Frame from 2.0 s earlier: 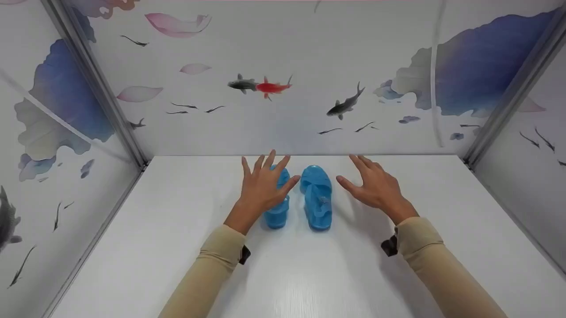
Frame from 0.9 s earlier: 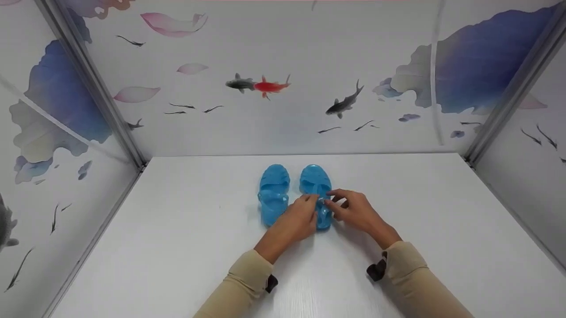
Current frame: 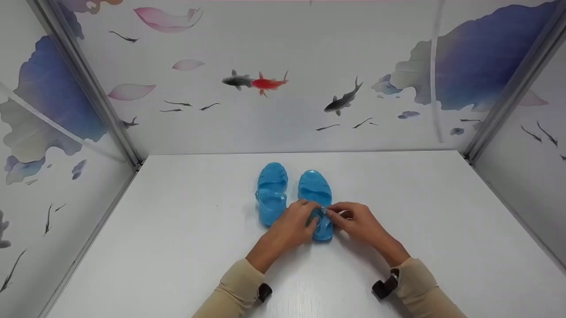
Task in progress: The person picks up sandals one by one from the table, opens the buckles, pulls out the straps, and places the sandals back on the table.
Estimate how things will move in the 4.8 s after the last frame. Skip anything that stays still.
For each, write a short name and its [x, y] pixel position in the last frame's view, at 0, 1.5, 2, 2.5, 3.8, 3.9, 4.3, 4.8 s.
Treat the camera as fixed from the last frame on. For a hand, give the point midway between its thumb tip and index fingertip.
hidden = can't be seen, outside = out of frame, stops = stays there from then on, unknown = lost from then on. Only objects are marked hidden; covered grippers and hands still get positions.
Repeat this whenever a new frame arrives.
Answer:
blue plastic sandal: [317, 206] [324, 229] stops
left hand: [324, 215] [338, 238] [337, 240] [337, 240] [334, 236] stops
right hand: [329, 212] [340, 241] [340, 244] [339, 244] stops

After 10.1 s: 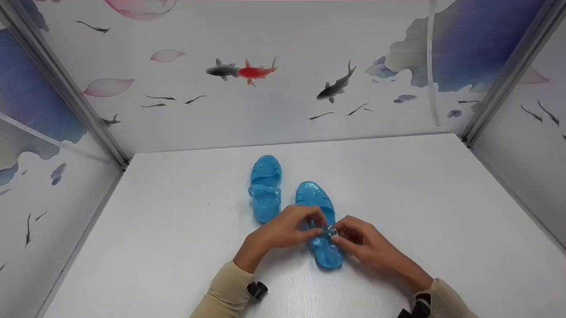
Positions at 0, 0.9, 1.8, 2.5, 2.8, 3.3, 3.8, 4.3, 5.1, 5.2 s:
blue plastic sandal: [320, 225] [321, 225] [322, 225] [322, 226] [320, 225] [319, 223] [317, 209] [311, 198] [309, 183] [310, 183]
left hand: [328, 229] [326, 228] [325, 225] [323, 220] [317, 248] [319, 246] [318, 231] [312, 217] [308, 198] [309, 198]
right hand: [335, 237] [335, 237] [335, 236] [333, 233] [335, 229] [335, 227] [335, 221] [328, 209] [329, 194] [328, 195]

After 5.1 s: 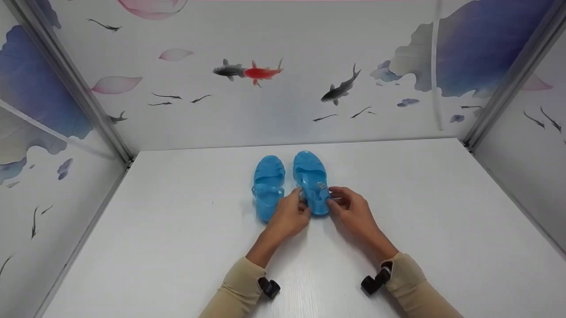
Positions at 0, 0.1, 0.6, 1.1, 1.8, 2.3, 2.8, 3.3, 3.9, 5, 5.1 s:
blue plastic sandal: [269, 189] [269, 189] [269, 189] [269, 189] [270, 190] [270, 189] [271, 197] [280, 209] [289, 226] [292, 232] [292, 231]
left hand: [311, 198] [312, 198] [313, 196] [290, 178] [264, 186] [266, 191] [269, 199] [278, 213] [286, 232] [293, 237] [292, 238]
right hand: [332, 195] [331, 196] [331, 196] [323, 191] [282, 198] [279, 203] [286, 213] [299, 227] [317, 249] [294, 233] [293, 235]

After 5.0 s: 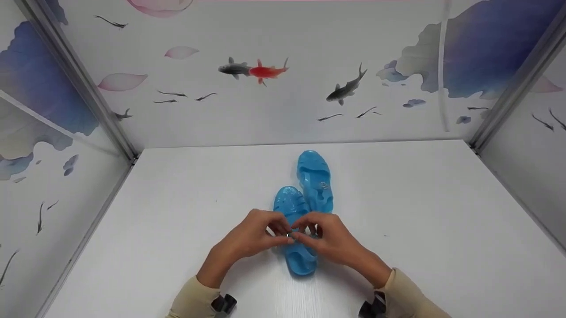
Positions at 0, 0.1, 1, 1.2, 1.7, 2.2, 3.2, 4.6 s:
right hand: [297, 232] [297, 235] [295, 235] [294, 238] [296, 245] stops

